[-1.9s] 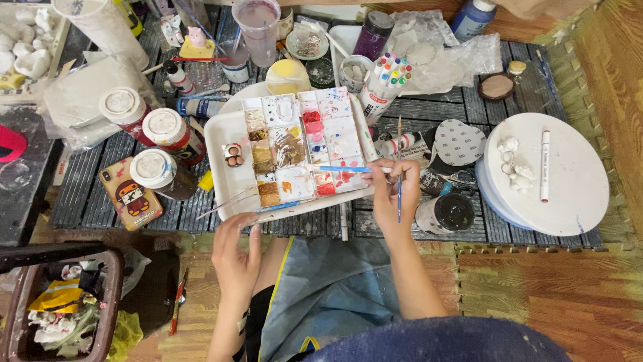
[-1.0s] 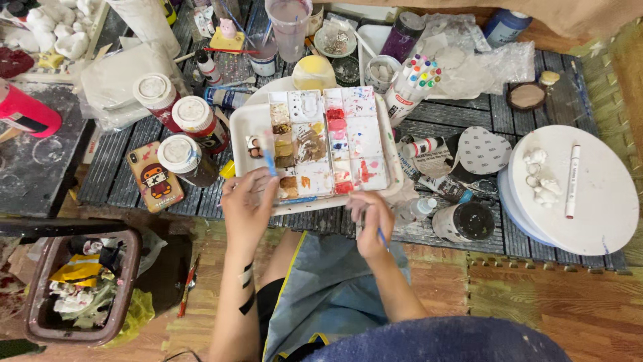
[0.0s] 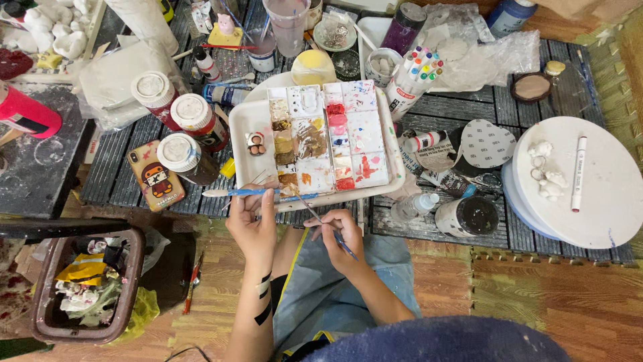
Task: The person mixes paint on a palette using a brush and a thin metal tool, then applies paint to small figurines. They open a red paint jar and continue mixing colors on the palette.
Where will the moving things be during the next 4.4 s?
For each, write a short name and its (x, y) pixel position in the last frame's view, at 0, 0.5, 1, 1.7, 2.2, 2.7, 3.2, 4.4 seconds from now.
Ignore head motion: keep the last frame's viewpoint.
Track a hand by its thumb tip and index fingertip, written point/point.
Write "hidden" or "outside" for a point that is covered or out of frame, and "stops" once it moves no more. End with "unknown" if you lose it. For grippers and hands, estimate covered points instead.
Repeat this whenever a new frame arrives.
thin dark-blue paintbrush: (327, 227) (328, 221) (339, 194) (333, 190) (330, 192) (331, 190) (331, 185) (328, 185)
light-blue brush with white bristles: (244, 192) (229, 208) (227, 208) (222, 212) (232, 209) stops
left hand: (269, 193)/(262, 188) (252, 201)/(244, 197) (252, 204)/(242, 198) (249, 208)/(241, 203) (257, 208)/(249, 204) (255, 210)/(245, 205) stops
right hand: (323, 224)/(325, 220) (321, 215)/(321, 212) (326, 193)/(326, 194) (327, 185)/(326, 188) stops

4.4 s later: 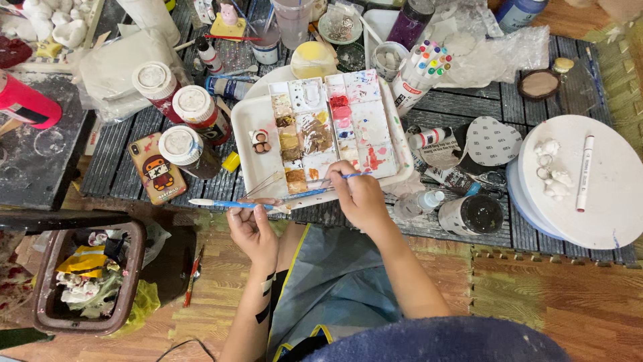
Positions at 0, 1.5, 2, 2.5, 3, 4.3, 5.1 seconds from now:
thin dark-blue paintbrush: (334, 178) (323, 178) (318, 182) (332, 173) (314, 188) (331, 180) (326, 176)
right hand: (333, 175)/(330, 177) (314, 177)/(314, 175) (310, 180)/(313, 182) (324, 170)/(322, 172) (308, 184)/(309, 186) (325, 175)/(323, 177) (317, 175)/(315, 175)

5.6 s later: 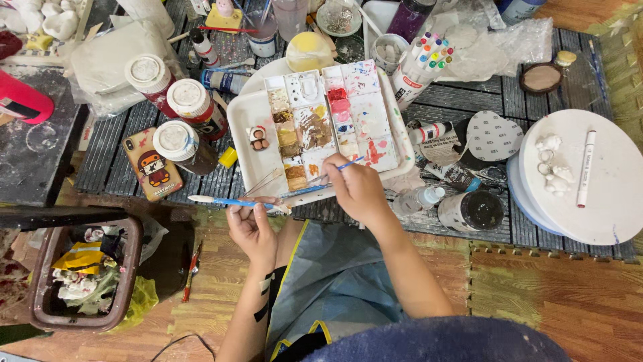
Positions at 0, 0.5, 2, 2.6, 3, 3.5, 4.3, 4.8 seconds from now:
thin dark-blue paintbrush: (334, 171) (338, 171) (337, 170) (339, 176) (332, 170) (334, 173) (314, 171) (328, 167)
right hand: (329, 167)/(327, 170) (335, 166)/(332, 169) (332, 167)/(328, 170) (332, 172)/(330, 173) (325, 169)/(322, 169) (328, 170)/(326, 169) (308, 171)/(307, 171) (323, 164)/(321, 165)

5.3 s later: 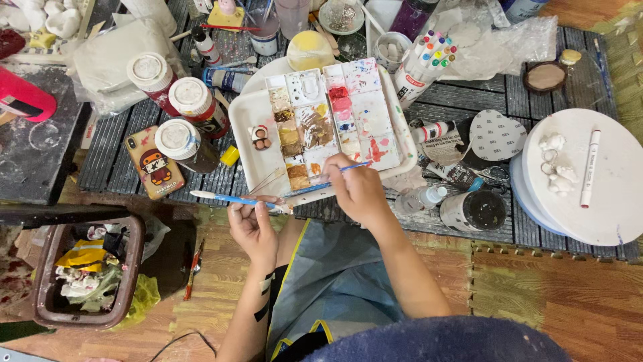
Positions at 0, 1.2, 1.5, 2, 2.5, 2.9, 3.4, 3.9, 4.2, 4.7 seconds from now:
thin dark-blue paintbrush: (338, 170) (322, 208) (336, 198) (336, 183) (346, 190) (349, 197) (362, 200) (348, 218) (342, 220) (342, 221)
light-blue brush with white bristles: (234, 199) (237, 198) (237, 198) (237, 198) (236, 200) (231, 202) (243, 199) (248, 214) stops
left hand: (261, 203)/(254, 197) (262, 203)/(255, 198) (263, 202)/(255, 197) (262, 203)/(255, 198) (261, 203)/(254, 198) (258, 204)/(252, 200) (271, 196)/(262, 191) (271, 202)/(260, 203) stops
right hand: (332, 167)/(328, 170) (315, 202)/(317, 198) (330, 192)/(329, 191) (329, 180)/(328, 180) (340, 193)/(343, 189) (349, 199)/(345, 196) (365, 202)/(372, 201) (347, 218)/(349, 213) (339, 220)/(340, 215) (340, 220)/(342, 216)

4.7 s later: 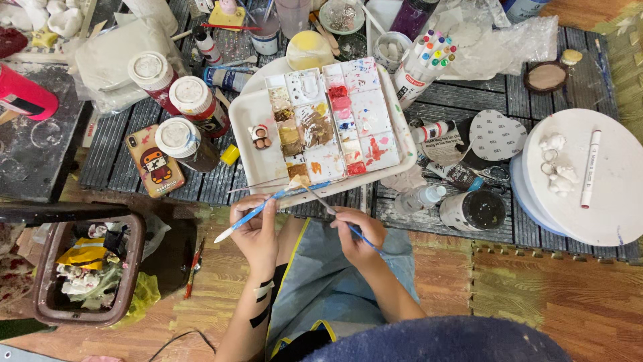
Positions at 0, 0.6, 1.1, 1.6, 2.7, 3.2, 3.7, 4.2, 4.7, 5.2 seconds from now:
thin dark-blue paintbrush: (342, 219) (343, 214) (345, 197) (347, 196) (344, 178) (342, 179) (345, 182) (352, 194) (352, 192) (357, 186)
light-blue brush with white bristles: (249, 215) (232, 218) (179, 217) (191, 211) hidden hidden hidden hidden hidden hidden
left hand: (271, 202)/(262, 205) (251, 202)/(242, 206) (161, 221)/(185, 207) (190, 206)/(195, 198) (276, 218)/(257, 188) (270, 222)/(245, 192) (284, 221)/(273, 202) (289, 223)/(280, 205) stops
right hand: (339, 218)/(342, 215) (340, 214)/(343, 208) (338, 197)/(338, 193) (339, 196)/(338, 192) (334, 177)/(332, 178) (335, 175)/(334, 178) (338, 180)/(335, 180) (345, 197)/(347, 194) (351, 197)/(350, 193) (353, 187)/(353, 184)

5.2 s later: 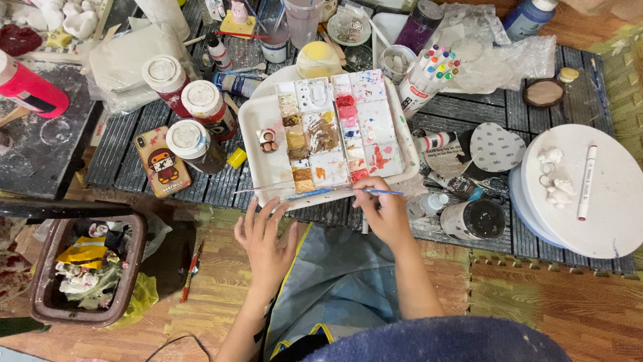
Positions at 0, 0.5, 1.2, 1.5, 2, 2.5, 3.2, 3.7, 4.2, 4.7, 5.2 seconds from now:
thin dark-blue paintbrush: (362, 191) (359, 191) (403, 213) (429, 225) (438, 223) (430, 224) (398, 242) (383, 239) (378, 239) (354, 255) (366, 244)
red paint jar with white lid: (209, 109) (209, 109) (209, 109) (209, 109) (215, 110) (210, 123) (371, 256) (354, 251) (352, 253) (306, 267) (318, 270)
left hand: (295, 225)/(286, 206) (295, 224)/(286, 206) (285, 227)/(280, 213) (227, 197)/(222, 189) (235, 127)/(196, 94) (232, 143)/(185, 118) (371, 256)/(362, 232) (348, 284)/(350, 237) (346, 283)/(351, 232) (302, 289)/(332, 254) (313, 289)/(341, 269)
right hand: (358, 192)/(358, 188) (355, 193)/(355, 189) (400, 213)/(407, 211) (431, 226)/(442, 229) (440, 225)/(440, 220) (435, 229)/(422, 228) (355, 252)/(389, 249) (349, 265)/(377, 241) (348, 268)/(367, 234) (339, 288)/(352, 264) (354, 275)/(361, 263)

